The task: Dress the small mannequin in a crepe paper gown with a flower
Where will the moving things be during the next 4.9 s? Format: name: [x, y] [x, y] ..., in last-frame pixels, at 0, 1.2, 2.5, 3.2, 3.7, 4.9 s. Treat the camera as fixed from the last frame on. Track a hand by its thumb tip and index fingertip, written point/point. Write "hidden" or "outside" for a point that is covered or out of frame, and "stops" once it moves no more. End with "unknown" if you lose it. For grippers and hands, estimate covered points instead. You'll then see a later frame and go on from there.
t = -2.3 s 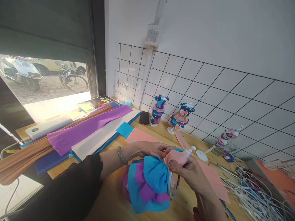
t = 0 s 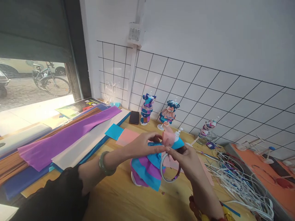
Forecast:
small mannequin in blue, purple and pink crepe paper gown: [156, 158] [164, 157] [169, 156] [168, 155] [168, 154] [149, 168]
thin roll of double-sided tape: [170, 167] [171, 169] hidden [188, 162] hidden hidden
left hand: [167, 150]/[166, 142] [167, 162]/[168, 153] [164, 162]/[167, 158] [159, 154]/[168, 158] [158, 155]/[167, 158] [156, 166]/[155, 170]
right hand: [165, 147]/[169, 153] [173, 158]/[171, 151] [182, 164]/[173, 160] [180, 162]/[173, 156] [175, 163]/[168, 158] [155, 169]/[161, 172]

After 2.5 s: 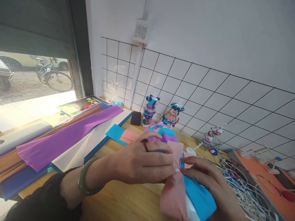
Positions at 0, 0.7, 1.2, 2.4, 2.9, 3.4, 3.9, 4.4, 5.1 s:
small mannequin in blue, purple and pink crepe paper gown: [175, 169] [174, 167] [174, 166] [152, 179] [157, 172] [166, 159] [166, 157] [158, 161] [157, 162]
thin roll of double-sided tape: hidden [197, 178] hidden hidden hidden [180, 179] [181, 177] [173, 180] [172, 179]
left hand: [171, 177]/[173, 172] [164, 166]/[174, 171] [163, 166]/[173, 170] [160, 179]/[159, 183] [161, 157]/[162, 163] [161, 160]/[165, 163] [169, 173]/[170, 170] [169, 162]/[168, 152] [169, 160]/[167, 153]
right hand: [190, 180]/[179, 173] [188, 177]/[180, 169] [182, 177]/[174, 171] [158, 179]/[165, 184] [170, 178]/[165, 174] [180, 158]/[183, 155] [176, 154]/[177, 156] [169, 155]/[170, 156] [168, 155]/[169, 156]

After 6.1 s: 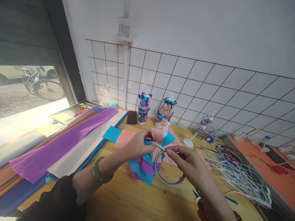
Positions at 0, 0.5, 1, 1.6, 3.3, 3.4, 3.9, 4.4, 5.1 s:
small mannequin in blue, purple and pink crepe paper gown: [149, 155] [149, 154] [149, 154] [150, 153] [145, 171] [144, 172] [145, 170] [149, 169] [151, 178]
thin roll of double-sided tape: [170, 167] [176, 158] [175, 157] [172, 153] [162, 169] [161, 169] hidden hidden hidden
left hand: [156, 146]/[159, 141] [157, 147]/[159, 141] [154, 144]/[156, 139] [156, 145]/[159, 139] [146, 153]/[142, 152] [145, 156]/[142, 154] [143, 158]/[144, 154] [145, 158]/[148, 154] [151, 174]/[158, 170]
right hand: [167, 150]/[164, 155] [170, 150]/[166, 155] [170, 152]/[167, 155] [170, 147]/[166, 149] [162, 161]/[153, 163] [161, 160]/[152, 161] [159, 159]/[152, 159] [160, 159]/[153, 159] [162, 168]/[155, 151]

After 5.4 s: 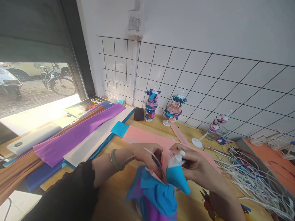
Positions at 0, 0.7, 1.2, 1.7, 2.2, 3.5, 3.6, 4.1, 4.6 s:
small mannequin in blue, purple and pink crepe paper gown: [160, 183] [160, 183] [159, 177] [160, 167] [161, 160] [160, 160] [159, 157] [166, 146] [165, 148]
thin roll of double-sided tape: hidden [180, 183] [179, 176] [179, 171] [181, 161] [178, 162] [177, 160] [179, 156] [182, 155]
left hand: [158, 181]/[166, 175] [164, 177]/[172, 174] [165, 173]/[177, 158] [168, 155]/[170, 143] [169, 151]/[170, 148] [160, 136]/[159, 138] [158, 136]/[157, 138] [166, 174]/[160, 177] [161, 141]/[163, 141]
right hand: [171, 171]/[169, 168] [175, 176]/[177, 177] [175, 178]/[173, 176] [174, 165]/[175, 162] [176, 152]/[173, 149] [173, 156]/[173, 155] [173, 151]/[172, 150] [175, 142]/[176, 145] [177, 140]/[176, 143]

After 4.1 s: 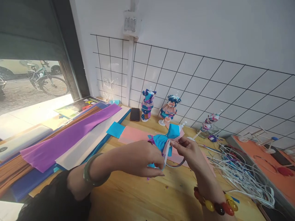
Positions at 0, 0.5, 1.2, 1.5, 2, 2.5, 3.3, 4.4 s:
small mannequin in blue, purple and pink crepe paper gown: [162, 145] [161, 147] [163, 147] [165, 147] [165, 145] [166, 143] [163, 147] [158, 151]
thin roll of double-sided tape: [175, 155] [177, 153] [180, 153] [181, 152] [182, 152] [180, 151] [180, 154] [172, 158]
left hand: [163, 172]/[157, 176] [158, 140]/[159, 141] [155, 143]/[155, 145] [156, 143]/[158, 143] [157, 144]/[159, 143] [163, 141]/[157, 144] [159, 133]/[159, 127] [166, 141]/[168, 136]
right hand: [171, 141]/[171, 144] [173, 139]/[172, 142] [176, 139]/[173, 141] [178, 138]/[176, 141] [178, 138]/[177, 141] [176, 138]/[176, 140] [174, 140]/[175, 143] [167, 143]/[172, 150]

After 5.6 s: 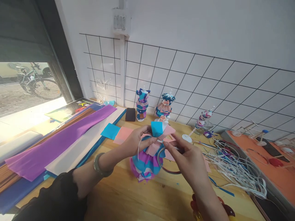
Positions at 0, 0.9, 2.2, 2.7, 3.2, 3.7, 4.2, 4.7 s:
small mannequin in blue, purple and pink crepe paper gown: [150, 152] [149, 156] [150, 162] [149, 158] [149, 154] [147, 150] [147, 153] [152, 150]
thin roll of double-sided tape: [171, 159] [173, 157] [174, 165] [170, 159] [169, 158] [162, 157] [165, 160] [167, 158]
left hand: [159, 139]/[160, 131] [159, 139]/[160, 131] [159, 145]/[163, 139] [159, 144]/[164, 140] [159, 141]/[166, 139] [154, 133]/[161, 138] [153, 132]/[162, 128] [163, 159]/[163, 156]
right hand: [165, 143]/[167, 134] [169, 147]/[168, 151] [165, 148]/[163, 147] [164, 147]/[161, 146] [162, 143]/[160, 145] [158, 141]/[157, 141] [160, 141]/[159, 143] [162, 140]/[162, 144]

